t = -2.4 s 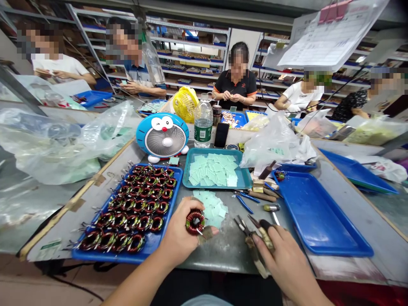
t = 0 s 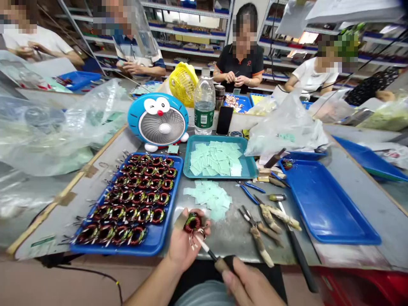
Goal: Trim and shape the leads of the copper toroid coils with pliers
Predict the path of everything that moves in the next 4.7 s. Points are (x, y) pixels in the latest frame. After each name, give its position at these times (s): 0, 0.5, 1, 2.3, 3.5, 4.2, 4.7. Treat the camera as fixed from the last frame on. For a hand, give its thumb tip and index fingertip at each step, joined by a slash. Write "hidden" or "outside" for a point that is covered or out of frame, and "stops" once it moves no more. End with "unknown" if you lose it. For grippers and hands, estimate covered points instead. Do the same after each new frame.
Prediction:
copper toroid coil: (194, 224) (191, 226) (191, 224) (193, 225) (192, 220) (198, 227) (288, 271)
white-tipped pick with brown handle: (218, 262) (208, 252) (207, 250) (212, 250) (278, 205) (272, 178) (272, 178)
left hand: (189, 209)/(199, 214) (188, 210)/(197, 218) (189, 206)/(199, 215) (193, 211)/(200, 215) (188, 208)/(199, 208) (195, 214)/(202, 214) (300, 296)/(295, 280)
right hand: (222, 273)/(228, 289) (209, 267)/(212, 277) (210, 267)/(209, 262) (212, 262)/(212, 264) (276, 218)/(287, 228) (226, 202)/(227, 203) (367, 256)/(359, 257)

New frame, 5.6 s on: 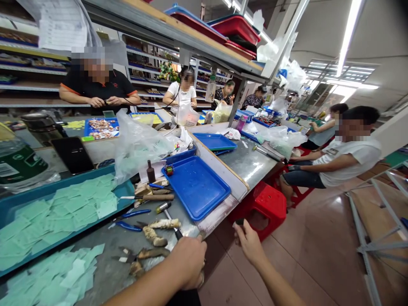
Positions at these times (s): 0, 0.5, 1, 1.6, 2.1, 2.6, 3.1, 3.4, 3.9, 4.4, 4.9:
copper toroid coil: hidden hidden (201, 266) outside outside outside outside outside outside outside outside
small pale green insulating sheet: hidden hidden (253, 217) outside outside outside outside outside outside outside outside
left hand: (197, 273)/(202, 257) (199, 274)/(202, 255) (205, 282)/(202, 264) outside outside outside outside outside outside outside outside
right hand: (238, 225)/(234, 228) (206, 226)/(211, 229) (252, 217)/(252, 214) outside outside outside outside outside outside outside (114, 300)/(131, 275)

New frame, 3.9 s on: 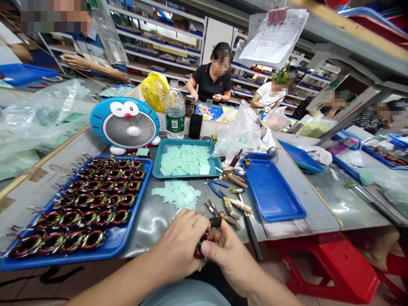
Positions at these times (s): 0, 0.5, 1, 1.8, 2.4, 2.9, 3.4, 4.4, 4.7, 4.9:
copper toroid coil: (202, 244) (199, 238) (192, 230) (192, 238) (174, 222) (171, 225) (162, 230) (169, 243) stops
pliers with cream taped handles: (233, 205) (233, 205) (233, 205) (233, 205) (233, 205) (232, 206) (233, 195) (209, 251) (208, 254) (208, 257)
small pale green insulating sheet: (196, 233) (194, 231) (192, 230) hidden hidden hidden hidden (170, 243) stops
left hand: (196, 248)/(203, 243) (197, 244)/(202, 234) (200, 235)/(195, 224) (189, 243)/(193, 234) (191, 231)/(185, 214) (186, 233)/(182, 213) (179, 237)/(172, 219) (172, 253)/(176, 237) (170, 258)/(177, 239) (177, 261)/(177, 240)
right hand: (204, 247)/(204, 227) (204, 239)/(205, 227) (226, 223)/(225, 216) (194, 233)/(193, 232) (216, 224)/(218, 219) (226, 217)/(228, 216) (234, 201)/(238, 201) (210, 259)/(214, 259) stops

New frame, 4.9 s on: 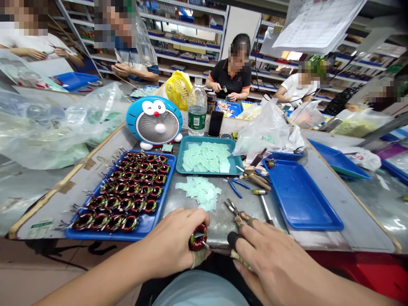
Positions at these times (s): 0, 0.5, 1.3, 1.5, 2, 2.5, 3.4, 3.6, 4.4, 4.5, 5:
copper toroid coil: (198, 237) (200, 248) (190, 262) (186, 284) (187, 254) (191, 257) (189, 246) (189, 248) (188, 252) (188, 253) (179, 252)
pliers with cream taped handles: (235, 254) (244, 261) (239, 275) (246, 292) (241, 259) (240, 258) (229, 262) (229, 266) (233, 261) (233, 263) (245, 255)
small pale green insulating sheet: (198, 236) (200, 245) (190, 259) (186, 280) (188, 251) (191, 254) (189, 243) (188, 245) (188, 250) (188, 251) (179, 249)
left hand: (204, 253)/(204, 233) (203, 259)/(211, 247) (204, 286)/(200, 265) (201, 297)/(198, 278) (205, 280)/(204, 247) (208, 278)/(203, 256) (210, 289)/(200, 238) (211, 285)/(200, 244) (208, 273)/(201, 246) (208, 274)/(200, 250) (203, 294)/(194, 249)
right hand: (240, 257)/(242, 261) (250, 263)/(253, 266) (249, 277)/(252, 282) (254, 285)/(259, 291) (245, 259)/(243, 261) (248, 263)/(252, 266) (227, 271)/(230, 271) (233, 273)/(236, 276) (240, 262)/(245, 270) (241, 264)/(247, 272) (243, 262)/(242, 264)

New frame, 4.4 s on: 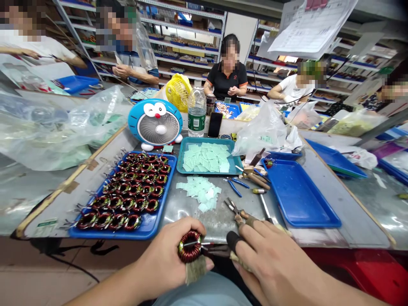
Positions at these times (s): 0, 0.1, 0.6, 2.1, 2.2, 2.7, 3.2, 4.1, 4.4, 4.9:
copper toroid coil: (190, 247) (190, 247) (182, 246) (189, 249) (190, 249) (183, 241) (183, 236) (183, 232) (172, 229) (176, 228)
pliers with cream taped handles: (233, 254) (233, 256) (245, 248) (233, 258) (234, 257) (248, 254) (233, 248) (229, 242) (239, 239) (226, 248)
small pale green insulating sheet: (190, 245) (190, 246) (182, 244) (189, 248) (190, 247) (183, 241) (183, 234) (183, 230) hidden hidden
left hand: (209, 266)/(202, 242) (209, 268)/(202, 245) (205, 285)/(196, 243) (212, 277)/(200, 246) (212, 278)/(200, 247) (199, 262)/(195, 231) (204, 256)/(192, 227) (198, 240)/(192, 229) (187, 249)/(183, 219) (171, 228)/(187, 218)
right hand: (239, 255)/(244, 263) (241, 257)/(246, 265) (243, 256)/(242, 257) (240, 256)/(246, 265) (241, 257)/(246, 266) (248, 254)/(244, 251) (240, 249)/(239, 250) (232, 245)/(234, 251) (236, 245)/(234, 242) (225, 250)/(222, 251)

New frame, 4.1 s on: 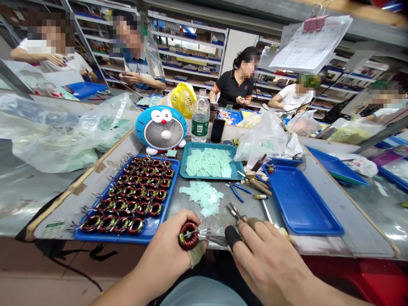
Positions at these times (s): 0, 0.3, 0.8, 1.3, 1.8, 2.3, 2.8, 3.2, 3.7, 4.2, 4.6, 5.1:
copper toroid coil: (189, 235) (179, 231) (182, 231) (182, 235) (185, 243) (183, 250) (173, 230) (177, 235) (184, 257) (184, 252) (186, 251) (178, 239)
pliers with cream taped handles: (233, 246) (244, 243) (230, 252) (217, 245) (220, 248) (224, 248) (222, 240) (216, 237) (232, 250) (229, 247) (231, 247) (228, 239)
small pale green insulating sheet: (189, 233) hidden hidden hidden (184, 241) (183, 246) (179, 238) (175, 231) (184, 255) (185, 248) (186, 248) (177, 236)
left hand: (203, 243)/(198, 232) (194, 250)/(189, 222) (177, 230)/(192, 222) (190, 260)/(193, 227) (205, 258)/(194, 237) (203, 262)/(196, 242) (184, 249)/(185, 224) (187, 254)/(186, 222) (208, 283)/(196, 242) (209, 277)/(198, 240) (209, 276)/(197, 241) (198, 261)/(188, 229)
right hand: (237, 249)/(239, 254) (240, 249)/(238, 246) (229, 254)/(227, 255) (220, 245)/(218, 246) (227, 247)/(228, 253) (230, 247)/(234, 253) (226, 237)/(226, 240) (221, 237)/(223, 243) (236, 251)/(240, 256) (236, 253)/(240, 254) (239, 249)/(245, 255) (234, 238)/(233, 241)

